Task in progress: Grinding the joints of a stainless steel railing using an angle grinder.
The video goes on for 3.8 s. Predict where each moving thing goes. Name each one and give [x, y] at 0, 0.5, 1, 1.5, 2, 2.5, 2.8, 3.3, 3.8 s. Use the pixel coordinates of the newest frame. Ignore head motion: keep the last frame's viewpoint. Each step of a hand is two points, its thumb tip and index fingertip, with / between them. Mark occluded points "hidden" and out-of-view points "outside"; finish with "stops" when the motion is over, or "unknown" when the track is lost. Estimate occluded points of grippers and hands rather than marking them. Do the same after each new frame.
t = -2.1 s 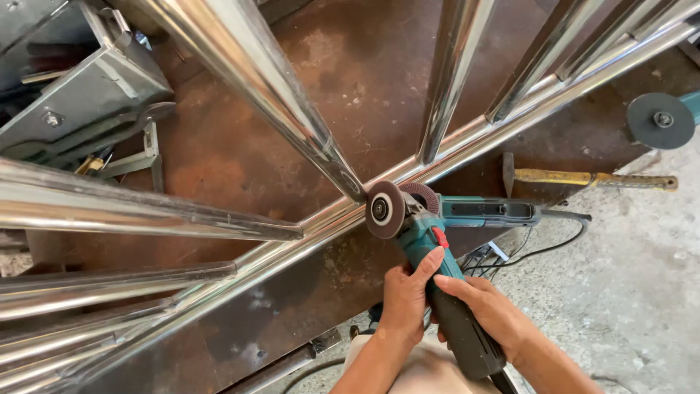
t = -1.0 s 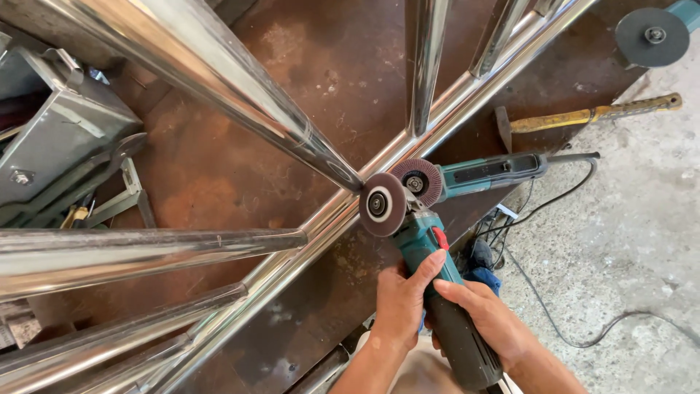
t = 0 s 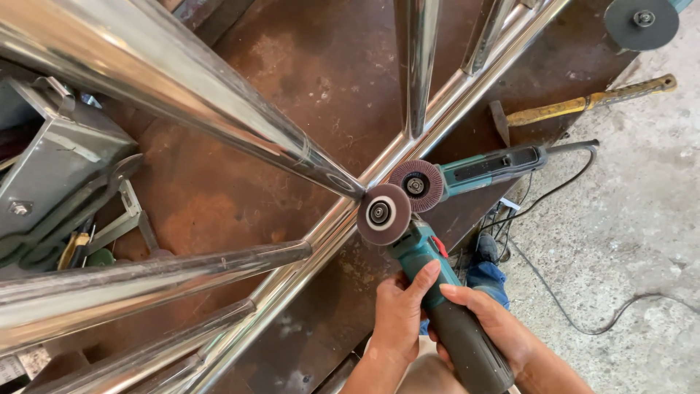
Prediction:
teal angle grinder with red switch: [429, 269] [449, 268] [456, 246] [453, 234] [455, 231] [449, 240] [444, 242] stops
left hand: [432, 269]/[436, 273] [454, 286]/[460, 274] [456, 250]/[455, 240] [462, 236]/[457, 230] [472, 235]/[458, 223] [464, 243]/[455, 235] [459, 244]/[449, 237] [456, 243]/[443, 236] [460, 235]/[448, 236]
right hand: [453, 286]/[432, 316] [474, 330]/[481, 305] [516, 281]/[508, 245] [512, 261]/[496, 226] [516, 257]/[495, 220] [509, 266]/[492, 234] [503, 269]/[485, 237] [497, 274]/[478, 244] [493, 274]/[474, 247]

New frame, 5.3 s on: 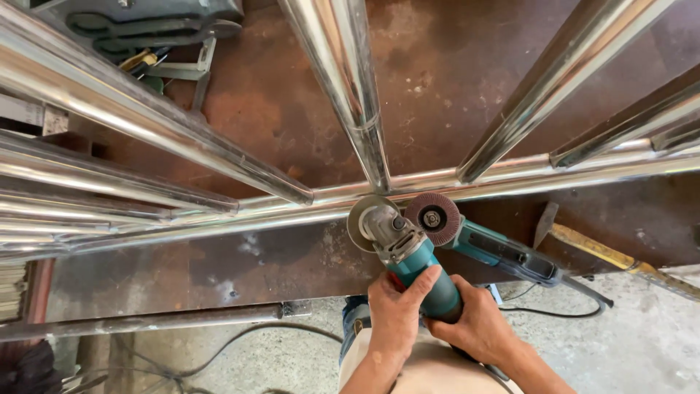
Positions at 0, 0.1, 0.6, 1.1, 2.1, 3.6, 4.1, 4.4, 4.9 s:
teal angle grinder with red switch: [419, 273] [416, 269] [416, 274] [416, 274] [419, 270] [435, 273] [441, 270] [442, 266] [454, 255]
left hand: [434, 273]/[424, 269] [433, 273]/[423, 266] [435, 277]/[420, 276] [435, 275]/[417, 270] [437, 276]/[422, 268] [446, 283]/[441, 270] [446, 279]/[448, 269] [441, 276]/[448, 266] [443, 263]/[467, 255]
right hand: [434, 325]/[440, 301] [432, 324]/[436, 301] [427, 328]/[430, 306] [424, 327]/[423, 303] [423, 327]/[425, 305] [460, 330]/[469, 307] [465, 329]/[479, 299] [467, 333]/[488, 300] [486, 325]/[512, 280]

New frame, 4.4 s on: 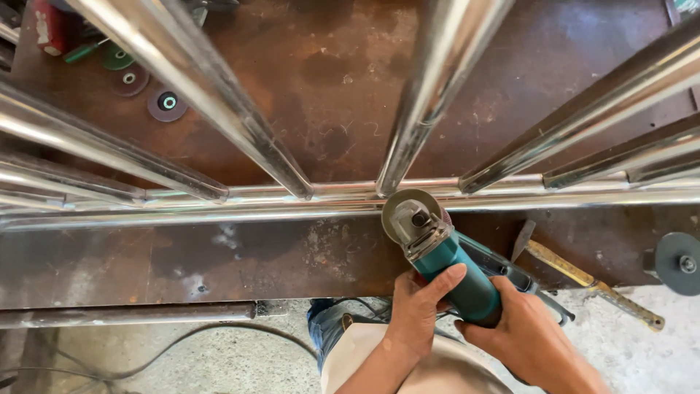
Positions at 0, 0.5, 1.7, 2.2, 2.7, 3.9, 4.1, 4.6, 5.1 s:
teal angle grinder with red switch: [447, 265] [467, 255] [469, 241] [475, 244] [475, 239] stops
left hand: [455, 274]/[455, 265] [468, 260]/[479, 255] [471, 244]/[481, 237] [476, 251]/[485, 246] [475, 245]/[486, 237] stops
right hand: [465, 333]/[484, 302] [492, 326]/[516, 283] [510, 310]/[534, 283] [515, 317]/[536, 280] [510, 309]/[536, 278] [505, 308]/[528, 278] stops

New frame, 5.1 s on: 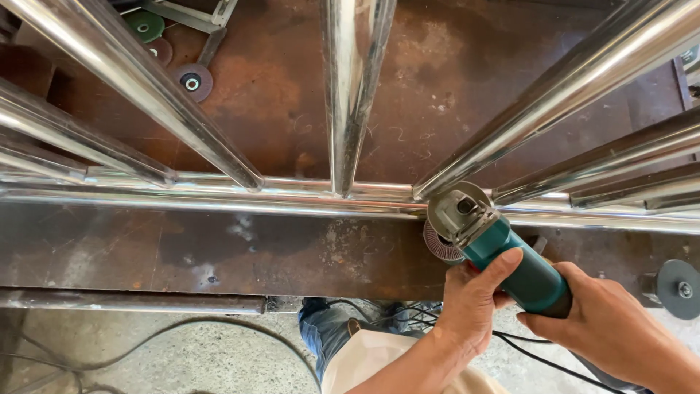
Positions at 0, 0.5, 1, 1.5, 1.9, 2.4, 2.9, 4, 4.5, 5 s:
teal angle grinder with red switch: [500, 253] [496, 259] [497, 256] [498, 256] [475, 282] [469, 261] [480, 258] [465, 267] [463, 270] [462, 275]
left hand: [513, 260]/[513, 254] [510, 266]/[507, 260] [510, 261]/[504, 254] [515, 263]/[509, 257] [497, 290]/[485, 280] [482, 269]/[468, 256] [508, 270]/[487, 246] [486, 278]/[474, 263] [487, 282]/[473, 266] [483, 283]/[470, 273]
right hand: [525, 324]/[551, 296] [522, 329]/[537, 306] [525, 322]/[541, 301] [520, 323]/[538, 298] [500, 349]/[512, 319] [494, 324]/[511, 300] [508, 322]/[516, 282] [494, 333]/[508, 304] [489, 336]/[501, 305] [487, 338]/[495, 313]

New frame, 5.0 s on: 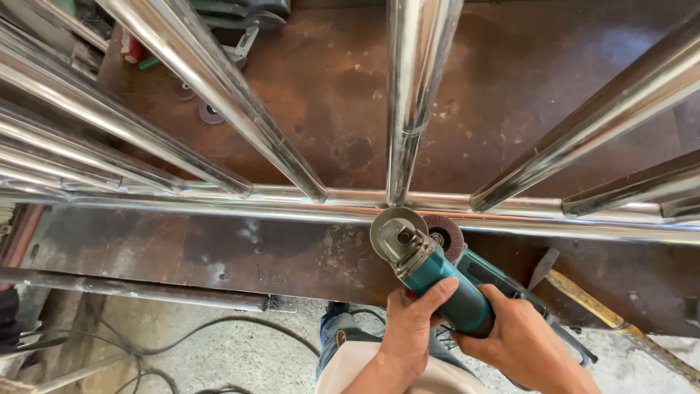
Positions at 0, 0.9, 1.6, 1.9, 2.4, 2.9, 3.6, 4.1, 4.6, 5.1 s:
teal angle grinder with red switch: [437, 280] [422, 282] [402, 293] [402, 296] [400, 293] [392, 298] [404, 291] [410, 293] [406, 291] [432, 287]
left hand: [447, 287]/[446, 279] [435, 290]/[432, 282] [411, 303]/[406, 296] [411, 306]/[408, 299] [408, 305]/[407, 298] [402, 307]/[396, 303] [415, 302]/[409, 298] [422, 303]/[415, 298] [418, 301]/[413, 299] [433, 295]/[440, 287]
right hand: [463, 343]/[476, 319] [437, 345]/[445, 316] [401, 353]/[413, 333] [402, 356]/[413, 335] [401, 352]/[408, 328] [391, 353]/[399, 330] [401, 348]/[409, 329] [408, 352]/[418, 329] [408, 353]/[419, 326] [439, 354]/[458, 312]

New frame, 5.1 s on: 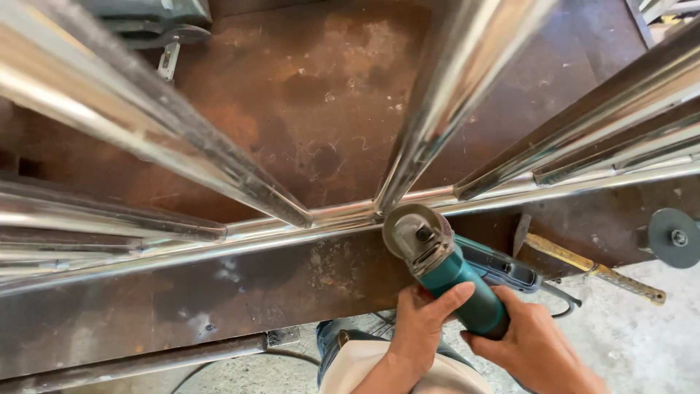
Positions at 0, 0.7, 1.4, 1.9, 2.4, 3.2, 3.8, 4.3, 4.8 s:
teal angle grinder with red switch: [452, 279] [459, 262] [468, 253] [455, 268] [438, 279] [431, 280] [440, 297] [461, 297] [467, 297]
left hand: [465, 292]/[463, 279] [466, 274]/[473, 260] [477, 264]/[479, 253] [465, 279]/[468, 268] [455, 292]/[450, 285] [450, 295]/[440, 281] [471, 355]/[445, 357] unknown
right hand: [472, 344]/[477, 297] [490, 331]/[513, 302] [500, 321]/[522, 295] [487, 338]/[501, 311] [459, 340]/[468, 313] [455, 342]/[459, 308] [468, 357]/[464, 318] [479, 360]/[480, 322] [480, 359]/[481, 320]

